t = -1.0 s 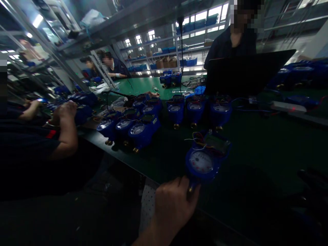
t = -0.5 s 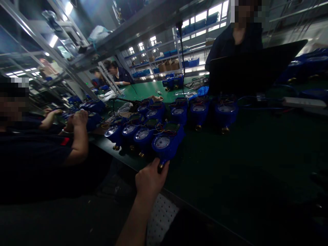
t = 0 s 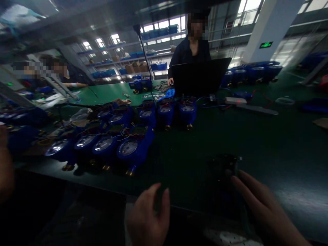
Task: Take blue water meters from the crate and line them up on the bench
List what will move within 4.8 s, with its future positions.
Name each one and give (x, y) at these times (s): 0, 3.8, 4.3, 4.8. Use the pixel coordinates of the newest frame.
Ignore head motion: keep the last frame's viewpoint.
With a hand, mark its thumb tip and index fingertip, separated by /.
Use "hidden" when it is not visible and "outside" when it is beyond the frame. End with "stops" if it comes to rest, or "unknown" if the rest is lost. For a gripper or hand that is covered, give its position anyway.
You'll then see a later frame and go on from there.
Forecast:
blue water meter with yellow wire loop: hidden outside (242, 178) (245, 183)
left hand: (165, 190)/(158, 183) (181, 197)/(183, 181) stops
right hand: (234, 181)/(229, 183) outside (249, 176)/(243, 169) (250, 180)/(243, 170)

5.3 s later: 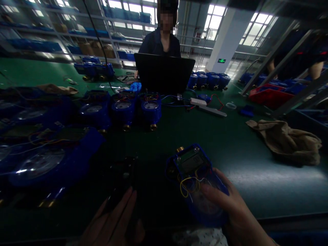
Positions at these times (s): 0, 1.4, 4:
blue water meter with yellow wire loop: (199, 184) (163, 153) hidden
left hand: (137, 216)/(136, 194) (135, 211)/(134, 194) outside
right hand: (203, 182)/(198, 171) (171, 155)/(169, 152) outside

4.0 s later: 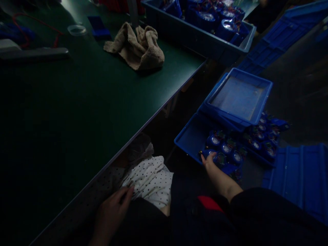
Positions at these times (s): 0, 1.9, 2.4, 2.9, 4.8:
blue water meter with barcode label: hidden hidden hidden (249, 176) (89, 236)

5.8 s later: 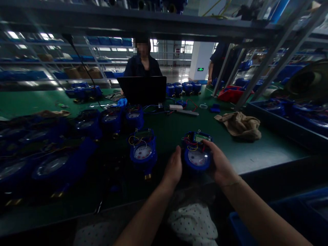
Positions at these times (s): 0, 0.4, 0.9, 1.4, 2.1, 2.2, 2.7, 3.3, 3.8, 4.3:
blue water meter with barcode label: (197, 154) (194, 156) (191, 159) (191, 158) (194, 157) (198, 156) (196, 155) (199, 158) (192, 157) (191, 154)
left hand: (179, 146)/(186, 150) (198, 170)/(184, 144) (194, 168)/(181, 148) (193, 169)/(182, 149) (195, 169)/(188, 146) (198, 168)/(192, 144) (195, 167)/(189, 145) (192, 169)/(193, 142) (190, 169)/(198, 156) (194, 168)/(184, 149)
right hand: (202, 141)/(196, 141) (204, 148)/(192, 150) (210, 158)/(202, 159) (213, 154)/(207, 157) (215, 152)/(210, 159) (218, 152)/(210, 158) (218, 151)/(210, 157) (220, 167)/(208, 170) (209, 186)/(210, 181) (227, 170)/(234, 147)

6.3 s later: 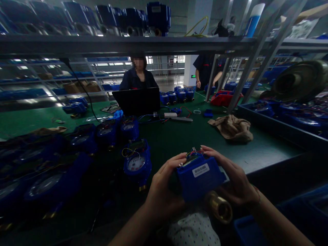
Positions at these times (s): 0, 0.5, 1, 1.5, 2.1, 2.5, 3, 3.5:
blue water meter with barcode label: (200, 178) (197, 165) (199, 165) (206, 164) (209, 164) (204, 156) (197, 157) (198, 160)
left hand: (200, 198)/(188, 163) (199, 182)/(189, 152) (189, 187)/(188, 152) (188, 184)/(187, 151) (188, 187)/(186, 155) (182, 176)/(187, 152) (191, 169)/(193, 157) (182, 172)/(185, 148)
right hand: (212, 186)/(208, 154) (207, 175)/(207, 146) (198, 178)/(198, 145) (204, 175)/(201, 148) (206, 175)/(204, 148) (201, 165)/(201, 146) (203, 162)/(200, 148) (212, 181)/(213, 176)

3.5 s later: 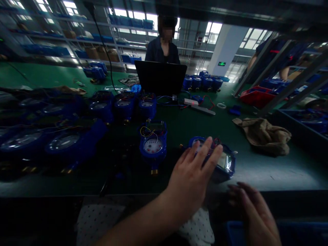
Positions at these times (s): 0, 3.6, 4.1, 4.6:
blue water meter with barcode label: (211, 157) (182, 141) stops
blue water meter: hidden outside outside (247, 168)
right hand: (237, 190)/(234, 182) outside outside (256, 154)/(245, 155)

